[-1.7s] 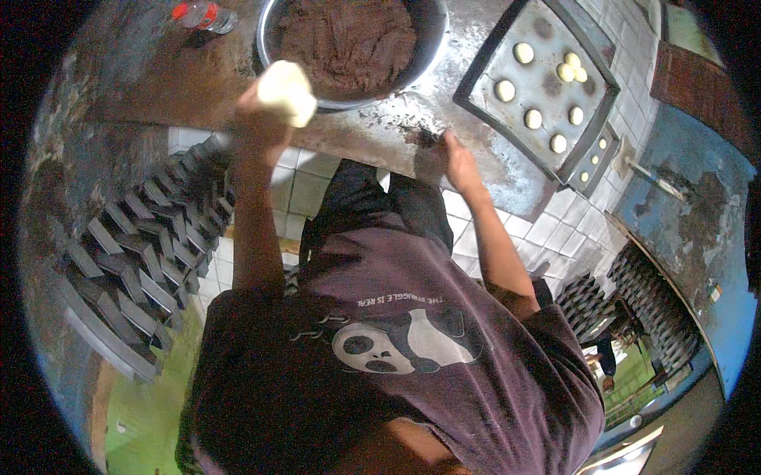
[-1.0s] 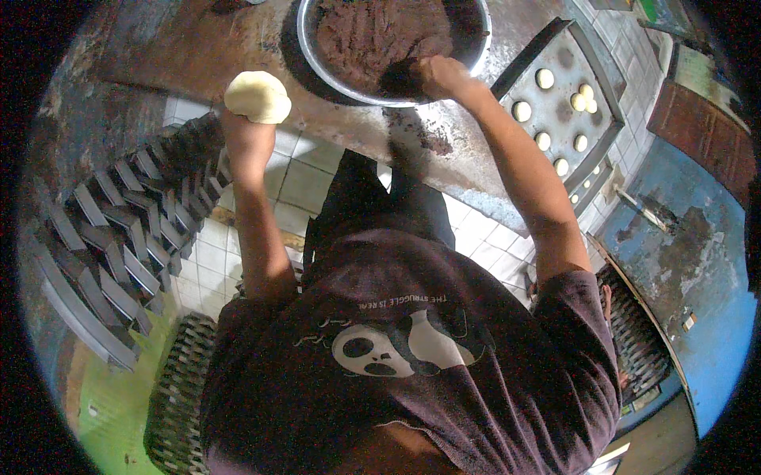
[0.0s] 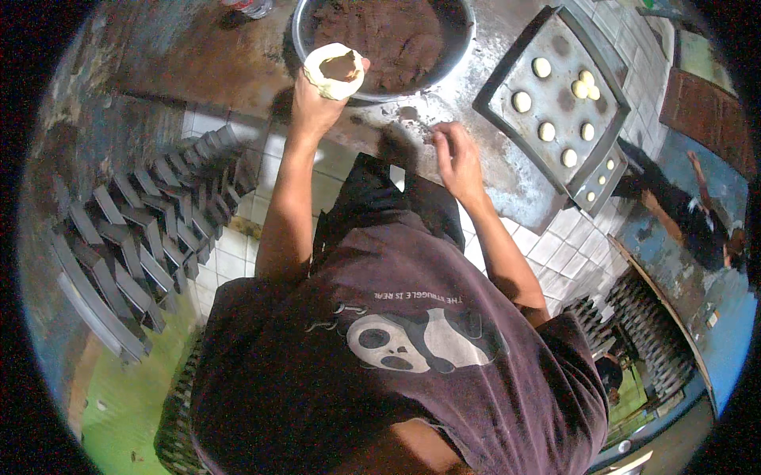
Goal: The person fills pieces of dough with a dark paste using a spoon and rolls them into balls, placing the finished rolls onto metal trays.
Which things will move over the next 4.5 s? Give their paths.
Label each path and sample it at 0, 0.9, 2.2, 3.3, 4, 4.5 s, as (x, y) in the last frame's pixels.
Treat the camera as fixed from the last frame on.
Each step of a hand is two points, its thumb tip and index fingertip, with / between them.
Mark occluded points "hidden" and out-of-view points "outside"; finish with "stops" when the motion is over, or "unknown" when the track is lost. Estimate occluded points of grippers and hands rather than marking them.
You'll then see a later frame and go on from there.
pale dough piece: (334, 70) (511, 113) (598, 161) hidden (568, 104) (568, 104)
pale dough piece: (593, 93) (593, 93) (593, 93) (593, 93) (586, 108) (598, 111)
metal spoon: (420, 123) hidden (617, 148) (617, 148) (617, 148) hidden
left hand: (367, 71)/(361, 59) (547, 144)/(542, 118) (656, 199)/(665, 161) (507, 150)/(502, 98) (542, 131)/(539, 94) (599, 81)/(589, 90)
right hand: (443, 140)/(438, 130) (559, 135)/(556, 115) (642, 177)/(634, 159) (543, 102)/(565, 90) (591, 108)/(585, 104) (586, 92)/(585, 98)

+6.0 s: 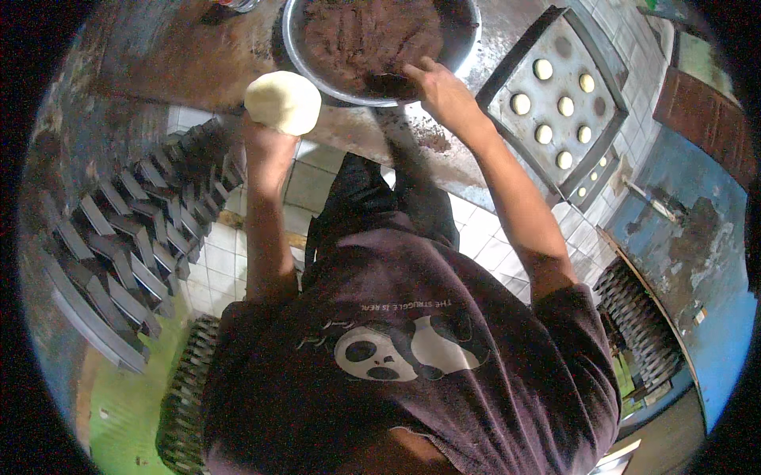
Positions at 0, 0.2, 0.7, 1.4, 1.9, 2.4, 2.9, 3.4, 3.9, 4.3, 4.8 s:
pale dough piece: (283, 102) (275, 107) (282, 106) (376, 93) (548, 179) (624, 191) (649, 185) (682, 214) (689, 206) (666, 166) (629, 120)
metal spoon: (403, 77) (400, 74) (377, 86) (421, 117) hidden hidden hidden (408, 101) stops
left hand: (298, 114)/(282, 98) (299, 114)/(286, 97) (307, 112)/(296, 95) (383, 98)/(373, 86) (506, 185)/(506, 156) (582, 164)/(575, 143) (620, 157)/(617, 129) (660, 206)/(667, 190) (659, 194)/(672, 167) (638, 155)/(647, 136) (568, 146)/(580, 110)
right hand: (424, 81)/(409, 60) (410, 73)/(407, 66) (398, 88)/(382, 88) (459, 155)/(455, 139) (510, 184)/(527, 139) (591, 195)/(600, 147) (624, 155)/(612, 145) (648, 184)/(636, 167) (641, 198)/(644, 183) (644, 159)/(647, 146) (612, 113)/(620, 110)

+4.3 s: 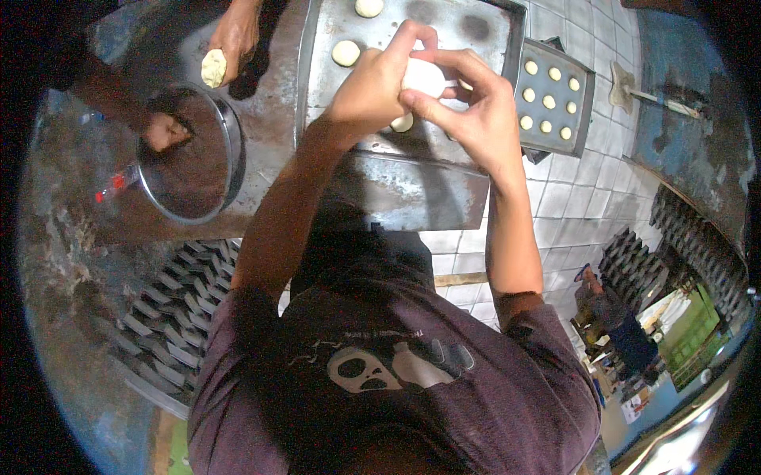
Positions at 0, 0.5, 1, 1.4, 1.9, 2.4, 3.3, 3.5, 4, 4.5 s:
pale dough piece: (422, 80) (485, 22) (496, 18) (498, 14) (498, 14) (498, 14) hidden hidden hidden hidden
stack of metal trays: hidden hidden hidden hidden hidden (162, 366) (178, 356) (182, 353) (176, 350) (140, 366)
pale dough piece: hidden hidden hidden hidden hidden (143, 391) (143, 391) (145, 388) (150, 375) (148, 402)
pale dough piece: hidden hidden hidden hidden hidden hidden (159, 343) (159, 337) (155, 335) (101, 344)
left hand: (438, 88)/(429, 39) (348, 155)/(324, 104) (309, 197)/(280, 157) (292, 214)/(278, 194) (292, 267)/(287, 263) (254, 284)/(249, 280) (216, 362)/(217, 355) (209, 354)/(210, 347) (215, 354)/(216, 347) (204, 354)/(203, 345)
right hand: (412, 100)/(421, 62) (472, 30)/(490, 16) (488, 12)/(503, 1) (572, 31)/(553, 15) (387, 159)/(384, 169) (214, 197)/(218, 196) (152, 291)/(161, 285) (150, 287)/(149, 284) (156, 276)/(155, 270) (155, 310)/(155, 288)

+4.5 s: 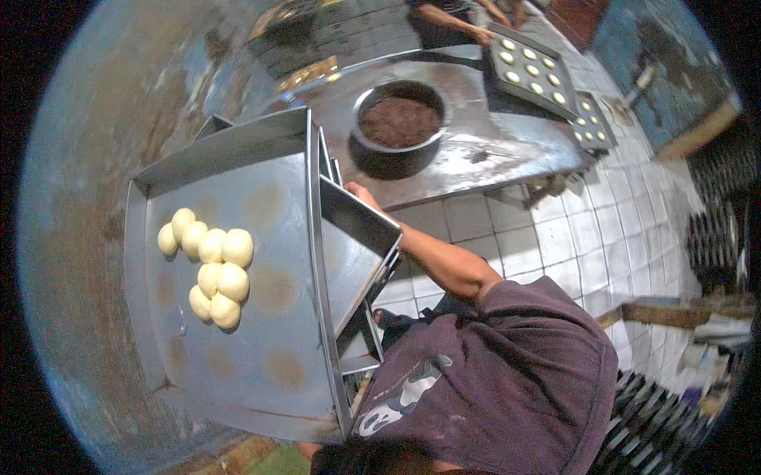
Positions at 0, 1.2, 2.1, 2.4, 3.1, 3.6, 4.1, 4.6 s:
metal spoon: (425, 307) (425, 307) (425, 307) (425, 307) (425, 307) (425, 307) (425, 307) (187, 374)
stack of metal trays: (232, 279) (186, 333) (129, 378) stops
pale dough piece: (238, 247) (182, 349) (130, 384) (141, 370) (110, 416) (118, 409) (154, 384) (162, 393)
pale dough piece: (195, 239) (165, 302) (114, 360) stops
left hand: (309, 371)/(309, 368) (182, 341)/(190, 334) (151, 363)/(153, 355) (145, 402)/(146, 395) (99, 403)/(111, 411) (121, 404)/(123, 395) (160, 390)/(155, 381) (167, 395)/(162, 389)
right hand: (334, 200)/(340, 194) (314, 387)/(312, 377) (135, 405)/(127, 393) (146, 371)/(146, 368) (119, 422)/(116, 415) (109, 402)/(114, 401) (247, 413)/(247, 402) (187, 374)/(186, 367)

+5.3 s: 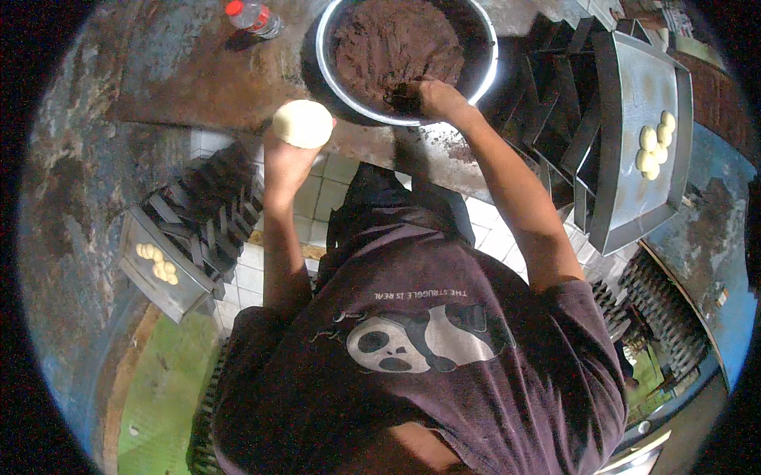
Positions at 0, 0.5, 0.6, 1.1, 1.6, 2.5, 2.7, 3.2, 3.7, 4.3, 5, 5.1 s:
metal spoon: (408, 96) (415, 110) (419, 109) (487, 149) hidden hidden hidden hidden hidden (601, 180) stops
pale dough piece: (302, 123) (372, 114) (407, 116) (476, 138) (576, 215) (608, 213) (626, 237) (658, 291) (655, 177) (638, 144) stops
pale dough piece: (665, 135) (665, 135) (665, 135) (665, 135) (665, 135) (665, 135) (665, 135) (665, 135) (665, 135) (665, 135) (680, 150) (673, 140)
left hand: (329, 127)/(312, 114) (397, 126)/(381, 107) (432, 129)/(420, 107) (497, 140)/(484, 131) (558, 227)/(563, 201) (614, 234)/(615, 191) (647, 263)/(658, 245) (659, 314)/(695, 293) (652, 182)/(668, 163) (619, 158)/(645, 122) stops
right hand: (422, 96)/(419, 90) (463, 129)/(440, 113) (482, 143)/(457, 119) (509, 168)/(507, 154) (577, 241)/(591, 209) (627, 214)/(610, 195) (603, 250)/(619, 207) (643, 286)/(655, 260) (652, 190)/(661, 171) (661, 130)/(634, 105) (661, 132)/(664, 124) (653, 124)/(658, 120)

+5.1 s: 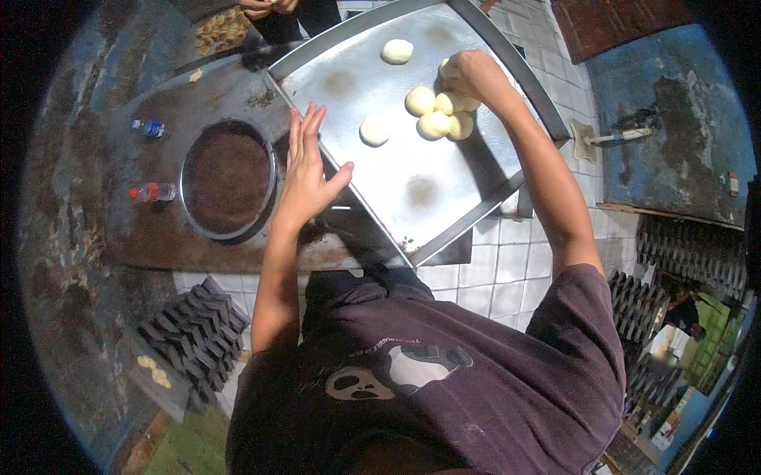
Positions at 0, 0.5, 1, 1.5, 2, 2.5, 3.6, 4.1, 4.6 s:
metal spoon: (340, 208) hidden hidden hidden (310, 228) (262, 206) (291, 237) hidden hidden
pale dough piece: (451, 71) (303, 121) (174, 217) (252, 224) (202, 260) (189, 264) (197, 228) (223, 245) (190, 236)
left hand: (347, 163)/(325, 109) (273, 95)/(318, 101) (158, 185)/(179, 182) (271, 248)/(257, 213) (213, 269)/(200, 259) (201, 264)/(195, 257) (211, 224)/(209, 220) (242, 263)/(244, 241) (196, 236)/(208, 220)
right hand: (451, 79)/(459, 69) (319, 138)/(319, 115) (180, 165)/(189, 167) (279, 202)/(299, 212) (313, 232)/(306, 218) (264, 207)/(265, 202) (294, 246)/(295, 243) (221, 273)/(216, 226) (193, 247)/(199, 201)

